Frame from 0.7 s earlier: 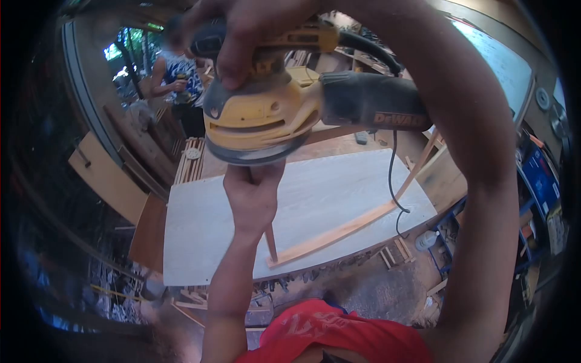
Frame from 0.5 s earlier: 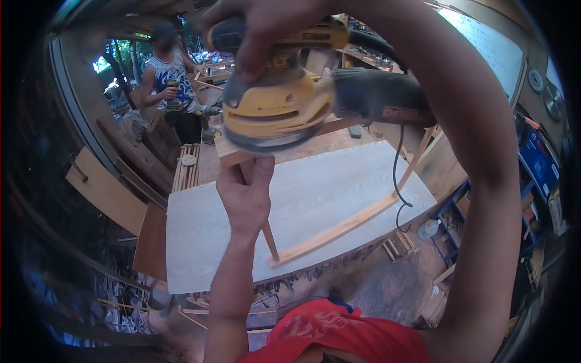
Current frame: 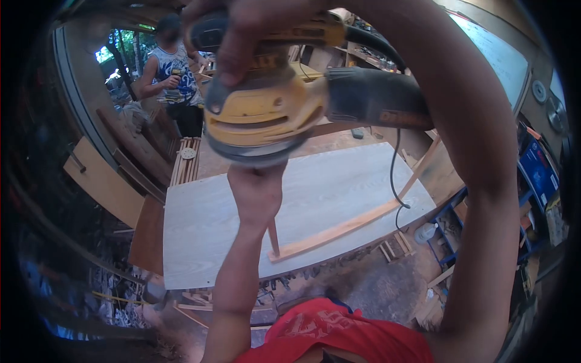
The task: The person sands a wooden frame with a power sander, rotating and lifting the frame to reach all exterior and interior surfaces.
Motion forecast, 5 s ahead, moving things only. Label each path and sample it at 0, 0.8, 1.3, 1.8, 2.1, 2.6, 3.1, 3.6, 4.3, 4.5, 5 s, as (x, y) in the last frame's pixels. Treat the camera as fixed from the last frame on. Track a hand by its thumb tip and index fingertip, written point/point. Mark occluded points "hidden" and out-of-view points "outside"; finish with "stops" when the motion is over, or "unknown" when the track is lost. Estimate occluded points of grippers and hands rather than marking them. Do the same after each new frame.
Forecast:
yellow and black power sander: (266, 100) (397, 85) (380, 93) (309, 104) (448, 103) (420, 89) (432, 86) (415, 86) (460, 93) (463, 94) (449, 92)
rectangular wooden frame: (336, 232) (358, 227) (348, 233) (347, 236) (359, 233) (380, 224) (385, 215) (380, 214) (388, 212) (386, 211) (386, 207)
left hand: (283, 151)/(272, 139) (277, 143)/(264, 132) (287, 148)/(269, 132) (277, 151)/(269, 136) (279, 155)/(265, 137) (273, 148)/(259, 135) (275, 147)/(259, 138) (266, 146)/(254, 136) (269, 152)/(245, 141) (264, 153)/(238, 139) (268, 153)/(245, 138)
right hand: (282, 89)/(217, 43) (394, 71)/(367, 35) (382, 82)/(341, 32) (300, 66)/(282, 29) (448, 85)/(442, 45) (417, 77)/(389, 39) (426, 72)/(407, 42) (419, 71)/(382, 35) (457, 81)/(445, 62) (461, 83)/(450, 64) (451, 81)/(431, 51)

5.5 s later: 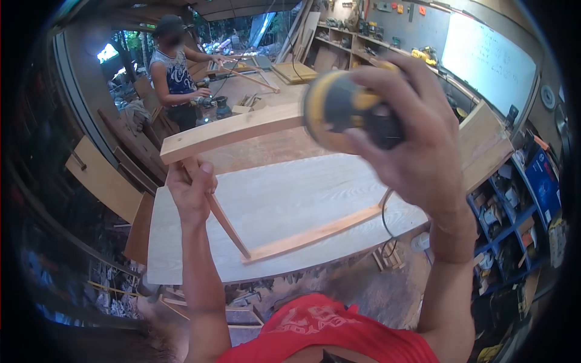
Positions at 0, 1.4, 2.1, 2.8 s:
yellow and black power sander: (347, 111) (432, 116) (448, 209) (444, 224)
rectangular wooden frame: (316, 234) (348, 225) (376, 215) (275, 249)
left hand: (206, 162)/(192, 145) (204, 158)/(199, 162) (393, 104)/(390, 84) (220, 232)/(225, 238)
right hand: (366, 127)/(364, 74) (435, 117)/(449, 94) (452, 216)/(461, 194) (449, 229)/(453, 208)

